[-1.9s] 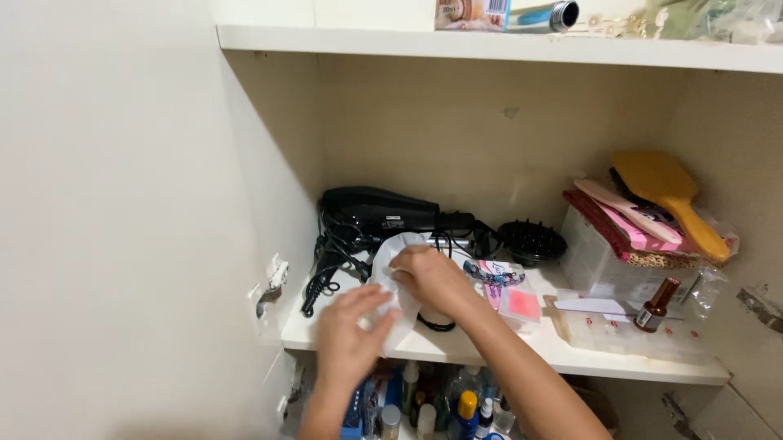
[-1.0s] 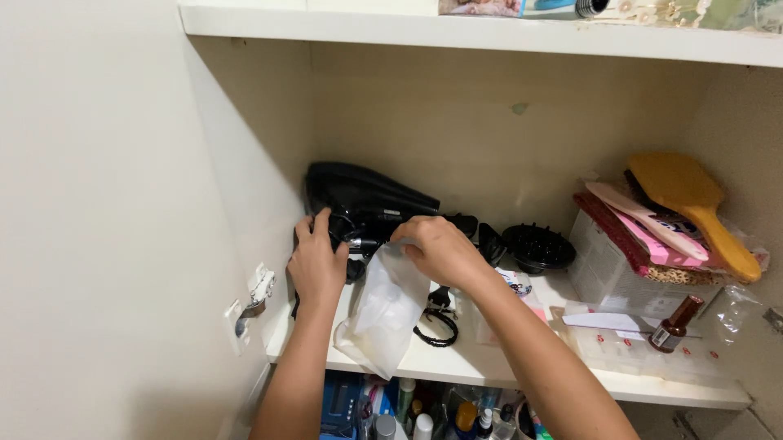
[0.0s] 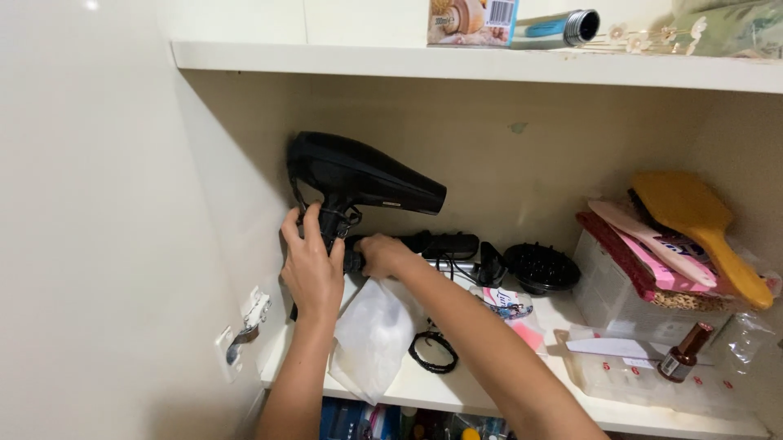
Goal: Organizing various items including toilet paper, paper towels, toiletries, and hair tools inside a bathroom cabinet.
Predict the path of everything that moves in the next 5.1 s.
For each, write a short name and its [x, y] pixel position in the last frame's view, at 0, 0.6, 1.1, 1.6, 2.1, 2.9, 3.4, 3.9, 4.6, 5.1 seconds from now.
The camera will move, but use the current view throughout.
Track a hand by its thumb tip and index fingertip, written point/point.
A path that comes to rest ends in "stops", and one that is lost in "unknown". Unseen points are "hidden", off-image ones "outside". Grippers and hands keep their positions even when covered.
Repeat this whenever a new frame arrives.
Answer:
translucent white plastic bag: [373, 335] [374, 334] [378, 334] [378, 334] [375, 332] [374, 338] [399, 301] [388, 323] stops
black hair dryer: [351, 176] [353, 182] [358, 203] [355, 218] [354, 224] [358, 229] stops
left hand: [340, 241]/[315, 206] [341, 245]/[316, 211] [342, 258]/[321, 223] [344, 265]/[321, 234] [352, 276]/[320, 235] [331, 296]/[331, 273] [348, 376]/[349, 358] outside outside/[398, 439] outside
right hand: [367, 271]/[358, 254] [373, 262]/[360, 258] [376, 262]/[371, 264] [382, 260]/[377, 263] [385, 259]/[373, 259] [358, 323]/[348, 289] [362, 367]/[351, 345] outside outside outside

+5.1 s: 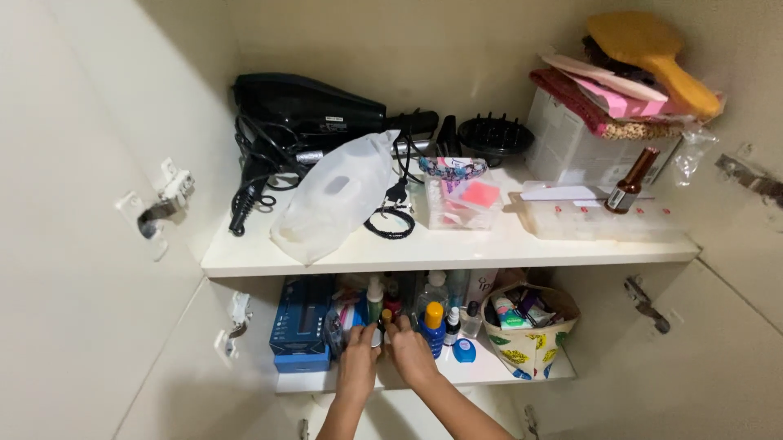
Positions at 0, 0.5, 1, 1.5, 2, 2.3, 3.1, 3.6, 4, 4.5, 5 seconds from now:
small silver-capped bottle: [374, 340] [379, 332] [383, 323] [392, 326] stops
small white bottle: [388, 336] [394, 329] [399, 320] [409, 327] [414, 330] stops
clear packet of dark accessories: [334, 332] [334, 332] [334, 332] [334, 332] [334, 332] [334, 332] [334, 332] [339, 301] [358, 300] [366, 310] [374, 315]
left hand: [377, 349]/[373, 323] [382, 343]/[376, 316] [388, 339]/[370, 311] [396, 343]/[381, 311] [401, 347]/[383, 313] [405, 346]/[383, 312] [391, 351]/[375, 328] [351, 311]/[336, 290] [375, 309]/[363, 290] [387, 319]/[363, 288] [440, 322]/[422, 297]
right hand: [393, 345]/[389, 323] [390, 343]/[389, 318] [393, 340]/[398, 314] [402, 342]/[409, 316] [422, 342]/[439, 320] [426, 333]/[447, 311] [428, 334]/[445, 316] [398, 342]/[405, 320] [416, 349]/[422, 328] [454, 346]/[460, 325] [497, 274]/[506, 258]

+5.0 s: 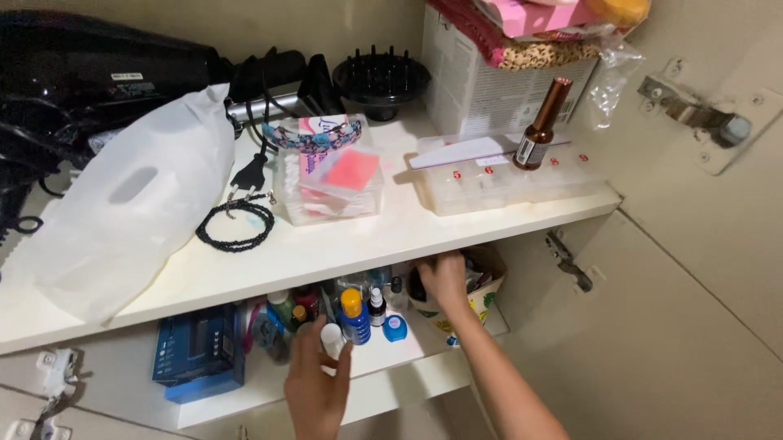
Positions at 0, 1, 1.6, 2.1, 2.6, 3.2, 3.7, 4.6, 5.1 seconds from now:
pink pack of cotton pads: hidden hidden [440, 371] outside outside outside outside outside outside
left hand: [347, 346]/[318, 317] [418, 282]/[398, 267] [420, 374]/[420, 349] outside outside outside outside outside [428, 416]/[425, 399]
right hand: [420, 257]/[429, 236] [464, 241]/[469, 232] [442, 375]/[442, 351] outside outside outside outside outside outside/[442, 408]

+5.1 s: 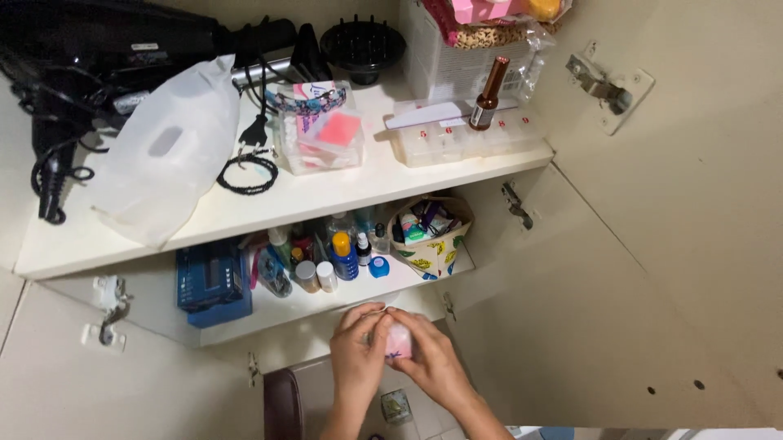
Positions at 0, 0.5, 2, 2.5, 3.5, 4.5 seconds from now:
pink pack of cotton pads: [396, 339] [405, 284] hidden hidden hidden hidden
left hand: [387, 322]/[385, 310] [411, 312]/[387, 261] [412, 227]/[398, 208] [412, 232]/[400, 212] [408, 239]/[401, 223] [410, 237]/[396, 205]
right hand: [393, 365]/[396, 311] [403, 301]/[410, 277] [396, 206]/[395, 204] [397, 217]/[397, 208] [430, 193]/[430, 187] [430, 242]/[431, 215]

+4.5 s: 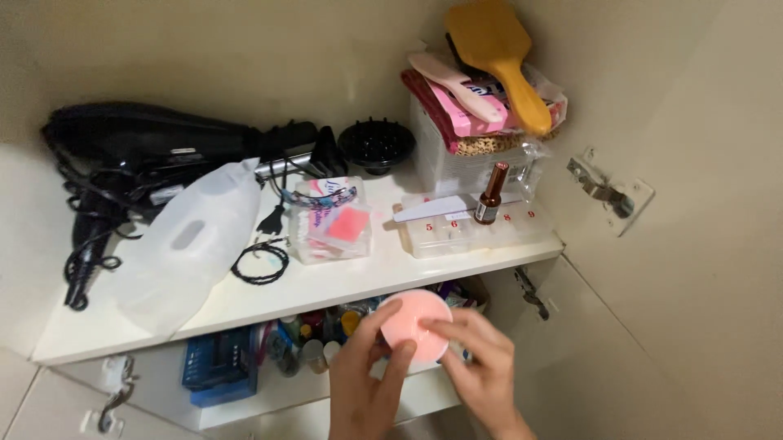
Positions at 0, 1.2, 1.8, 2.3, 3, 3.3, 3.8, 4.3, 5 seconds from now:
pink silicone scrubber brush: [415, 325] [323, 205] [318, 202] [312, 206] [315, 216] stops
blue floral hair clip: [321, 198] [321, 198] [321, 198] [284, 195] [348, 290] [377, 297] [378, 251] [375, 237] [373, 226]
left hand: [409, 344]/[395, 305] [297, 246]/[301, 236] [269, 249]/[288, 236] [266, 222]/[271, 184] [343, 325]/[336, 296] [366, 308]/[358, 290] [362, 312]/[357, 289] [370, 311]/[363, 288] [370, 312]/[364, 287]
right hand: [433, 348]/[434, 319] [338, 212]/[330, 194] [331, 210]/[324, 192] [332, 230]/[318, 200] [343, 358]/[347, 323] [372, 340]/[382, 313] [380, 287]/[381, 274] [376, 280]/[373, 261] [379, 274]/[371, 250]

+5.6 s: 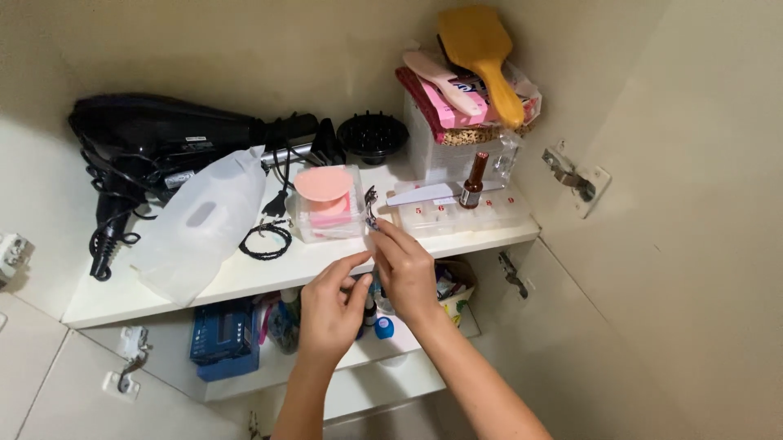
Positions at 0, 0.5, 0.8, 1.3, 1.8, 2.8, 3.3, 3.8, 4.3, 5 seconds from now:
pink pack of cotton pads: hidden hidden hidden hidden hidden [422, 290] [445, 271] [378, 169] [379, 171] [413, 183]
blue floral hair clip: [371, 208] [368, 227] stops
left hand: [366, 277]/[363, 253] [339, 291]/[346, 270] [348, 306]/[349, 283] [366, 309]/[368, 302] [375, 296]/[377, 287] [363, 310]/[363, 302] [379, 353]/[381, 339] [372, 382]/[375, 369] [367, 399]/[370, 386] [359, 422]/[363, 407]
right hand: [379, 250]/[376, 232] [394, 275]/[391, 264] [411, 303]/[410, 296] [393, 288]/[395, 274] [383, 283]/[386, 267] [417, 297]/[428, 280] [455, 294]/[479, 259] [372, 169]/[378, 127] [370, 160]/[371, 120] [446, 245]/[466, 221]

